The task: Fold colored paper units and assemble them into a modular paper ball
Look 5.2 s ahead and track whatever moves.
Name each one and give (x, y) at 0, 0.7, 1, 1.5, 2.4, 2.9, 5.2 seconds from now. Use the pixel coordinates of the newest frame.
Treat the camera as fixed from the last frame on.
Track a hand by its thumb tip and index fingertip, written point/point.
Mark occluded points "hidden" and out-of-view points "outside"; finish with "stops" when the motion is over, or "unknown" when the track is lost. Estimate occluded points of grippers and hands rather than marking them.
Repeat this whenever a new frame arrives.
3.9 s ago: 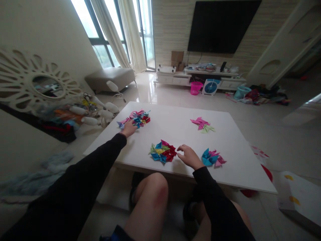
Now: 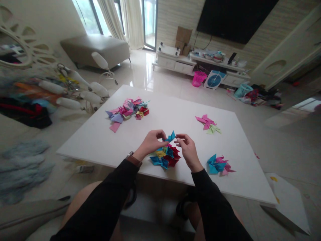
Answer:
blue folded paper unit: (171, 137) (177, 146) (178, 146) (178, 145) (179, 144) (179, 143) (164, 152)
left hand: (170, 143)/(166, 141) (172, 150)/(175, 142) (173, 149)/(177, 140) (175, 147)/(177, 143) (176, 146)/(178, 142) (174, 144)/(177, 142) (126, 135)/(118, 132)
right hand: (177, 138)/(176, 136) (183, 145)/(183, 142) (183, 144)/(183, 140) (183, 144)/(183, 142) (184, 143)/(183, 140) (183, 143)/(184, 140) (178, 154)/(175, 156)

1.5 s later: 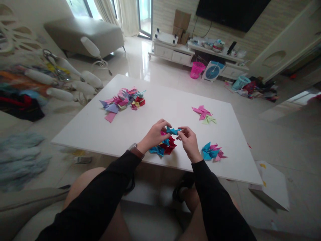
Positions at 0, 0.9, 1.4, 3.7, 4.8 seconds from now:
blue folded paper unit: (173, 131) (174, 130) (173, 129) (160, 138) hidden
pink paper airplane: (110, 116) (110, 116) (110, 116) (109, 117) (158, 95)
left hand: (170, 134)/(172, 130) (171, 132)/(173, 129) (169, 131)/(172, 129) (122, 125)/(114, 122) (160, 125)/(156, 108)
right hand: (178, 131)/(178, 129) (179, 130)/(179, 127) (178, 130)/(179, 127) (173, 140)/(170, 142) (171, 120)/(169, 119)

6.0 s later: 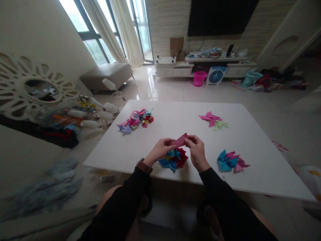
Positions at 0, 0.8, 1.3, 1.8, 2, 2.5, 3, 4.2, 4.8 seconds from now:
left hand: (177, 146)/(177, 142) (178, 151)/(177, 149) (174, 149)/(173, 148) (174, 148)/(172, 147) (175, 148)/(174, 147) (174, 148)/(172, 147) (174, 148)/(173, 148) (173, 150)/(171, 150) (172, 151)/(170, 150)
right hand: (185, 138)/(186, 138) (187, 136)/(188, 139) (188, 135)/(186, 140) (198, 132)/(194, 137) (188, 137)/(188, 139) (189, 139)/(187, 138) (188, 138)/(187, 140) (188, 141)/(186, 141) (188, 142)/(187, 144)

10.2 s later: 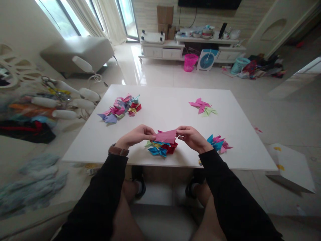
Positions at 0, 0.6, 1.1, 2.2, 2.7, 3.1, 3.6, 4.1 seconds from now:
pink paper airplane: (167, 137) (163, 135) (162, 124) (161, 112) (165, 100) (167, 107) stops
left hand: (158, 140)/(156, 140) (155, 138)/(154, 138) (151, 131)/(152, 132) (151, 121)/(149, 122) (143, 122)/(144, 122) (152, 124)/(153, 120) (147, 113)/(144, 101) (141, 113)/(141, 105)
right hand: (178, 132)/(179, 132) (168, 132)/(171, 134) (180, 125)/(180, 127) (160, 111)/(167, 112) (168, 98)/(171, 99) (169, 102)/(171, 103) (138, 107)/(137, 105) (125, 112)/(122, 112)

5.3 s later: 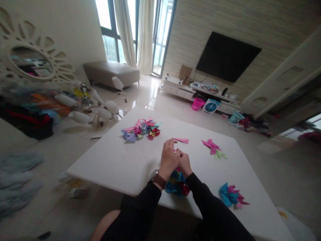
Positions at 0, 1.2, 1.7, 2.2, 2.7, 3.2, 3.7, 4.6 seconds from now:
magenta folded paper unit: (176, 151) (196, 167) (190, 158) (188, 159) (192, 160) (183, 171) stops
left hand: (177, 149)/(179, 142) (201, 166)/(198, 164) (193, 160)/(191, 155) (191, 161)/(190, 155) (194, 162)/(192, 155) (186, 155)/(185, 157) (183, 158)/(184, 158) (169, 148)/(167, 145)
right hand: (173, 152)/(172, 156) (201, 166)/(200, 171) (200, 167)/(197, 164) (194, 169)/(195, 165) (199, 165)/(198, 166) (190, 178)/(189, 180) (178, 180)/(178, 183) (194, 186)/(196, 189)

